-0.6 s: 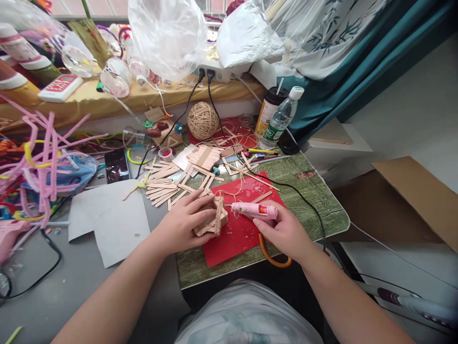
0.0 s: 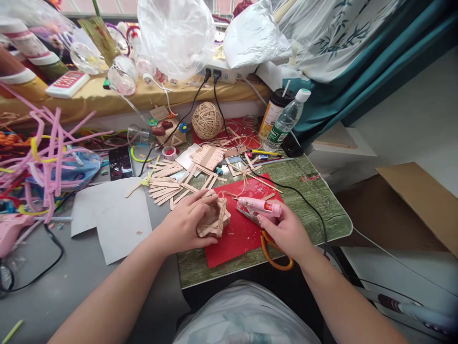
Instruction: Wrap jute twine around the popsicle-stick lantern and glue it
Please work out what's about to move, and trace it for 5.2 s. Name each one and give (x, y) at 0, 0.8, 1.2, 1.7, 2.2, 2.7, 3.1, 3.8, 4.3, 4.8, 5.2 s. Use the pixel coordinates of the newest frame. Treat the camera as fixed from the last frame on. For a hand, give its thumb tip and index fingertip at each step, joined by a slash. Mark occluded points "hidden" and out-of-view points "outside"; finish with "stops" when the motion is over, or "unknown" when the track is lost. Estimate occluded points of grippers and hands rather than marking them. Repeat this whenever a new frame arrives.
pink hot glue gun with red label: (262, 207) (271, 203) (265, 203) (262, 203) (254, 207) (251, 212) (249, 211) (249, 211) (250, 213) (251, 215) (251, 218)
left hand: (214, 239)/(209, 220) (204, 187)/(200, 198) (221, 202)/(225, 200) (222, 204)/(224, 205) (219, 203)/(222, 203) (216, 204)/(217, 205) stops
right hand: (258, 216)/(258, 209) (267, 211)/(265, 207) (262, 213)/(262, 206) (258, 211)/(262, 211) (252, 217)/(249, 211) (251, 221)/(252, 222) (251, 221)/(254, 224) (250, 221)/(248, 221) (251, 222)/(249, 223) (251, 224)/(252, 227) (251, 228)/(259, 233)

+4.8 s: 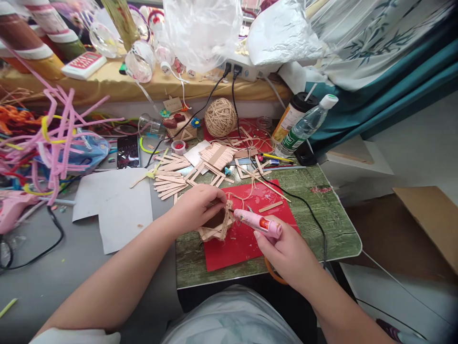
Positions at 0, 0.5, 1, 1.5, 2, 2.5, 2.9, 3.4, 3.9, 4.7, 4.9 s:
pink hot glue gun with red label: (259, 224) (259, 226) (260, 230) (281, 227) (300, 224) (298, 223) (294, 223) (298, 220) (297, 220) (292, 220) (292, 219)
left hand: (219, 203)/(222, 204) (220, 204)/(223, 203) (221, 204)/(223, 203) (221, 201)/(224, 203) (230, 201)/(230, 203) (231, 203)/(236, 196) (232, 203)/(233, 201) (233, 205)/(235, 197) (234, 196)/(227, 204) (235, 214)/(232, 203) (235, 195)/(234, 202)
right hand: (258, 233)/(258, 235) (257, 237)/(265, 243) (258, 240)/(267, 247) (275, 233)/(269, 224) (292, 230)/(284, 225) (289, 229)/(289, 234) (287, 228)/(281, 228) (289, 226)/(287, 234) (289, 226)/(287, 232) (286, 226)/(280, 219) (286, 225)/(280, 217)

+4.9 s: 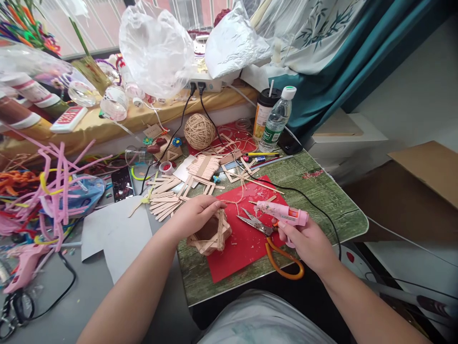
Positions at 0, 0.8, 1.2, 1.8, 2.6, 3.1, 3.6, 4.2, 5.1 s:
pink hot glue gun with red label: (284, 213) (290, 216) (312, 190) (290, 202) (290, 199) stops
left hand: (221, 203)/(224, 209) (170, 171)/(175, 184) (170, 176)/(163, 180) (176, 176)/(174, 185) (182, 181)/(176, 184) (186, 179)/(182, 198) (227, 219)/(222, 215) (227, 215)/(217, 217) (211, 195)/(213, 197)
right hand: (278, 221)/(273, 214) (282, 224)/(279, 224) (303, 196)/(302, 189) (287, 210)/(284, 201) unknown

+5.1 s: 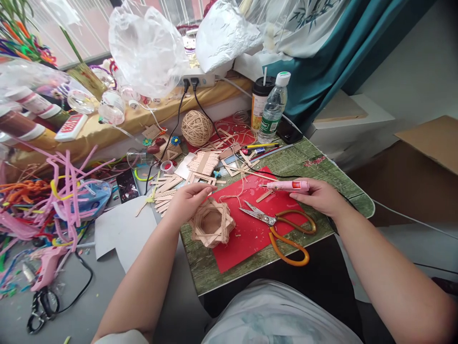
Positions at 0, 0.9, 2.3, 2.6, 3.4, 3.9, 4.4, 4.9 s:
pink hot glue gun with red label: (291, 186) (290, 186) hidden (291, 174) (300, 154) stops
left hand: (212, 189)/(214, 192) (233, 218)/(228, 206) (185, 177)/(185, 201) (201, 186)/(199, 189) (184, 176)/(191, 185) (156, 182)/(160, 180) (211, 262)/(220, 205) (213, 252)/(225, 198)

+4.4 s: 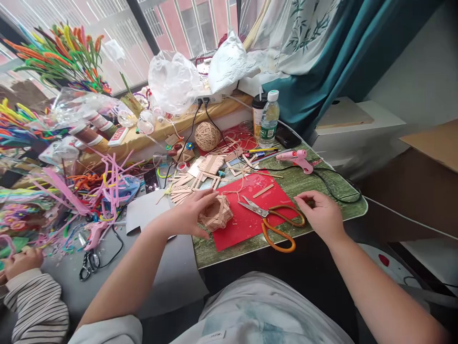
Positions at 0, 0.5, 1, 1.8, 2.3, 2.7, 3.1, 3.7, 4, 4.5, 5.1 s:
star-shaped popsicle-stick lantern: (215, 212) (217, 209) (203, 194) (218, 216) (206, 204) (209, 205) (224, 212) (229, 211) (230, 224) (227, 219) (221, 219)
left hand: (208, 237)/(218, 193) (209, 228)/(223, 189) (188, 197)/(205, 183) (195, 215)/(223, 202) (180, 205)/(207, 193) (191, 204)/(212, 196) (231, 229)/(212, 193) (216, 213)/(217, 198) (218, 221)/(218, 202) (217, 221)/(216, 206) (220, 225)/(211, 206)
right hand: (297, 199)/(297, 200) (295, 202)/(293, 203) (291, 205)/(293, 208) (241, 251)/(245, 214) (240, 243)/(236, 214) (231, 242)/(223, 213) (236, 230)/(236, 202) (240, 221)/(239, 204) (241, 220)/(242, 196) (242, 216)/(243, 200) (225, 224)/(222, 218)

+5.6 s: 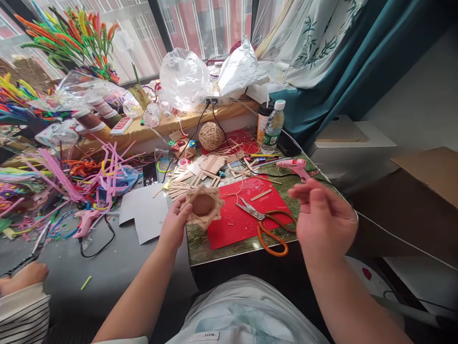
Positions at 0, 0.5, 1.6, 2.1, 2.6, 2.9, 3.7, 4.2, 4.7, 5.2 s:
star-shaped popsicle-stick lantern: (204, 206) (171, 201) (200, 216) (192, 209) (172, 200) (192, 213) (149, 199) (179, 199) (201, 200) (213, 211)
strand of jute twine: (247, 188) (241, 191) (245, 183) (266, 191) (280, 198) (229, 188) (284, 196) (284, 201) (284, 206) (235, 199)
left hand: (191, 203)/(191, 196) (148, 194)/(163, 189) (193, 205)/(195, 202) (178, 200)/(185, 197) (159, 196)/(168, 191) (175, 199)/(189, 196) (137, 196)/(146, 189) (167, 194)/(177, 189) (191, 200)/(197, 190) (202, 208)/(207, 192)
right hand: (315, 192)/(310, 185) (262, 199)/(259, 201) (266, 183)/(263, 189) (337, 190)/(329, 198) (318, 184)/(348, 160) (223, 218)/(222, 202) (321, 151)/(320, 147) unknown

